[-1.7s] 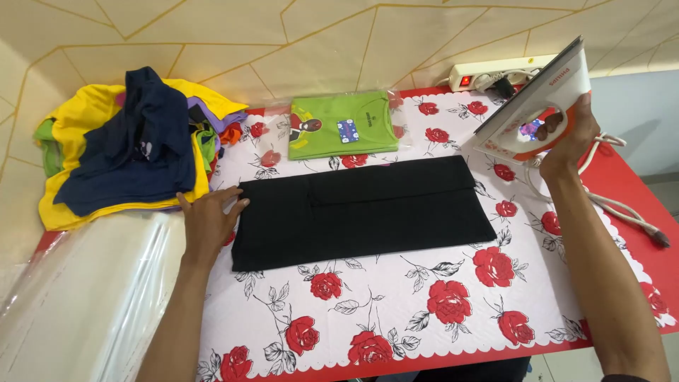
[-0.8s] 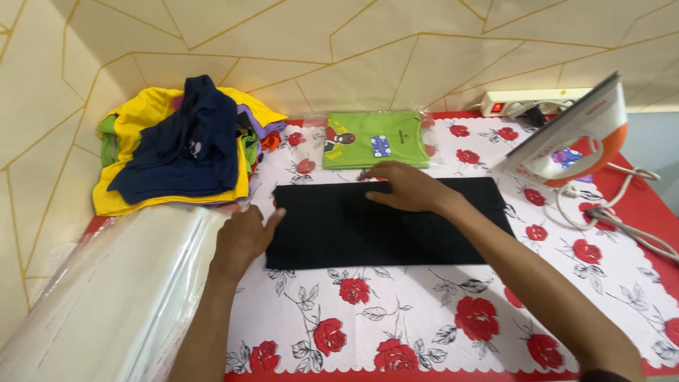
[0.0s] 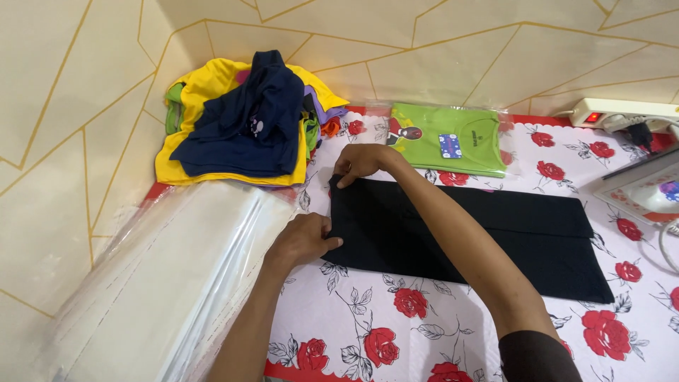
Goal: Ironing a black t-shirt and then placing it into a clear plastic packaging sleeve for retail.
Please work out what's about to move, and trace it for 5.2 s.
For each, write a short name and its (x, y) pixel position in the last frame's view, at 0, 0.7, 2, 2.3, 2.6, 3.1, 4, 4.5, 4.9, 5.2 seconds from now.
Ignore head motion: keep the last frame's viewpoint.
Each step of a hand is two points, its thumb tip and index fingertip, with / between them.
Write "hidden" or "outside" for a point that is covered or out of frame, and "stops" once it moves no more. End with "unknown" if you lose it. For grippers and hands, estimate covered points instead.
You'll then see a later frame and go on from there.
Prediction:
black t-shirt with pink print: (462, 237) (413, 232) (472, 241) (468, 244) (469, 236) (469, 242) (451, 286) stops
left hand: (338, 241)/(328, 244) (292, 226)/(284, 215) (555, 275)/(555, 251) (551, 316)/(549, 289) (505, 253)/(505, 236) (430, 200)/(430, 189) (396, 323)/(393, 293) (445, 336)/(450, 293) (444, 315)/(438, 264) (438, 260)/(419, 220)
right hand: (339, 185)/(336, 176) (300, 182)/(294, 169) (542, 209)/(528, 197) (546, 218)/(526, 209) (544, 203)/(526, 200) (539, 203)/(527, 188) (480, 283)/(466, 247) (449, 333)/(446, 276) (459, 296)/(454, 248) (448, 267)/(456, 220)

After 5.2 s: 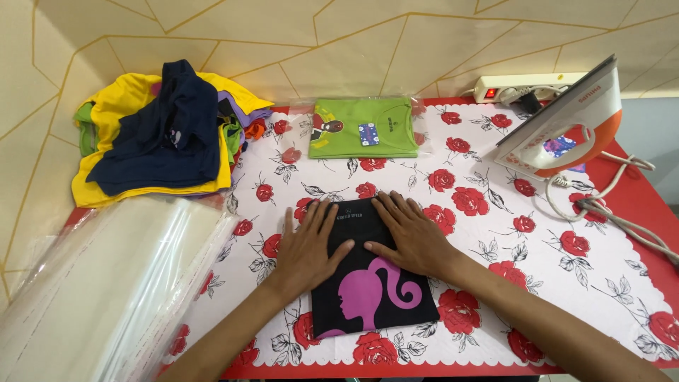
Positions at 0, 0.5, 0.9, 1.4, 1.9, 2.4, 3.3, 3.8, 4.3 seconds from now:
black t-shirt with pink print: (367, 265) (368, 264) (366, 270) (362, 277) (349, 256) (357, 239) (375, 231) stops
left hand: (354, 242)/(337, 207) (339, 223)/(324, 194) (318, 218)/(313, 213) (334, 218)/(318, 209) (309, 202)/(308, 213) (307, 210)/(301, 220) (356, 270)/(361, 227) stops
right hand: (366, 247)/(372, 203) (368, 239)/(371, 195) (391, 210)/(401, 179) (390, 226)/(393, 225) (397, 255)/(413, 248) (416, 207)/(422, 196) (400, 206)/(407, 174) (391, 219)/(401, 175) (586, 124)/(613, 122)

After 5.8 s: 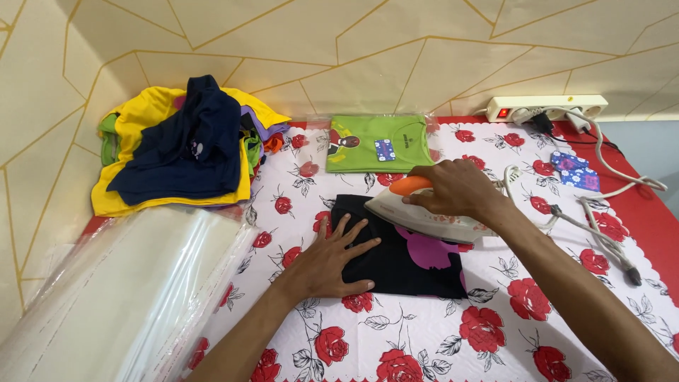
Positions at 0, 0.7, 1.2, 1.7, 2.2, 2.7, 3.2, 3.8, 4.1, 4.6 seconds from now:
white and orange iron: (430, 210) (405, 202) (395, 198) (418, 202) (400, 199) (456, 225) (440, 220) (452, 239) (437, 245) (447, 258)
left hand: (373, 287)/(378, 244) (372, 287)/(378, 244) (371, 288)/(379, 244) (371, 289)/(379, 244) (370, 284)/(376, 240) (366, 271)/(372, 230) (366, 264)/(370, 234) (362, 254)/(371, 235) (360, 250)/(370, 235) (356, 247)/(367, 234)
right hand: (410, 198)/(412, 182) (379, 191)/(382, 172) (369, 188)/(373, 171) (388, 191)/(395, 174) (371, 190)/(376, 173) (432, 218)/(430, 199) (413, 210)/(415, 194) (427, 238)/(419, 218) (414, 245)/(408, 224) (423, 260)/(417, 235)

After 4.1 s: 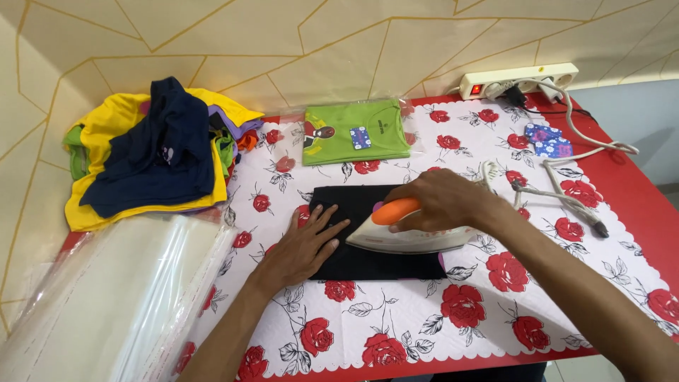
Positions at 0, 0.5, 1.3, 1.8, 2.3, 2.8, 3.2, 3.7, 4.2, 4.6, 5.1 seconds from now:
white and orange iron: (414, 228) (424, 240) (389, 260) (418, 252) (385, 260) (433, 251) (427, 251) (439, 213) (391, 199) (388, 193) (384, 183)
right hand: (390, 230)/(385, 210) (400, 244)/(395, 220) (367, 272)/(358, 247) (399, 256)/(392, 232) (363, 272)/(358, 245) (410, 255)/(407, 230) (405, 255)/(402, 234) (415, 208)/(421, 188) (364, 189)/(371, 168) (356, 186)/(363, 168) (355, 179)/(363, 163)

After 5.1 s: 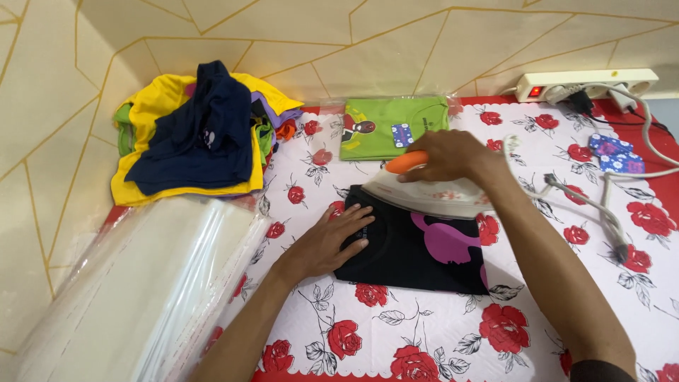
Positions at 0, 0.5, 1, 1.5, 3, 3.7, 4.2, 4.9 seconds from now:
white and orange iron: (428, 187) (460, 188) (460, 190) (460, 189) (415, 194) (420, 188) (416, 186) (407, 184)
left hand: (368, 242)/(374, 218) (359, 231)/(367, 213) (341, 197)/(346, 188) (358, 184)/(361, 183) (358, 225)/(358, 213) stops
right hand: (397, 181)/(405, 164) (437, 186)/(452, 179) (437, 189)/(453, 180) (437, 187)/(449, 177) (387, 181)/(385, 165) (392, 180)/(392, 161) (388, 176)/(389, 161) (375, 172)/(377, 157)

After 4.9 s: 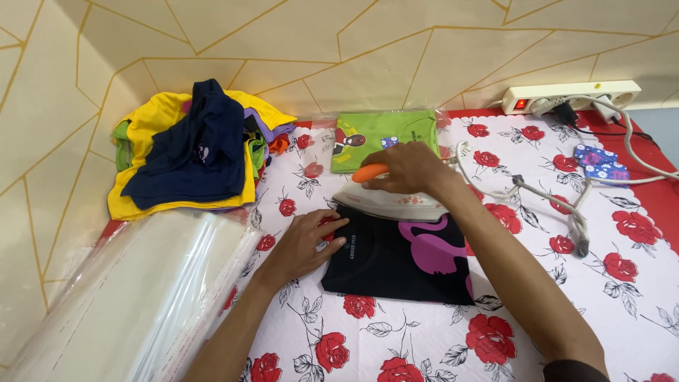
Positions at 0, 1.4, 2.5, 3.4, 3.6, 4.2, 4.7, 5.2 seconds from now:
white and orange iron: (394, 195) (427, 203) (437, 192) (448, 218) (443, 233) (442, 241) (439, 242) (431, 261)
left hand: (344, 240)/(346, 225) (334, 230)/(343, 218) (335, 234)/(344, 220) stops
right hand: (361, 184)/(365, 169) (405, 200)/(392, 185) (411, 187)/(404, 175) (427, 204)/(415, 196) (437, 229)/(417, 224) (433, 245)/(411, 238) (427, 242)/(397, 232) (429, 271)/(397, 262)

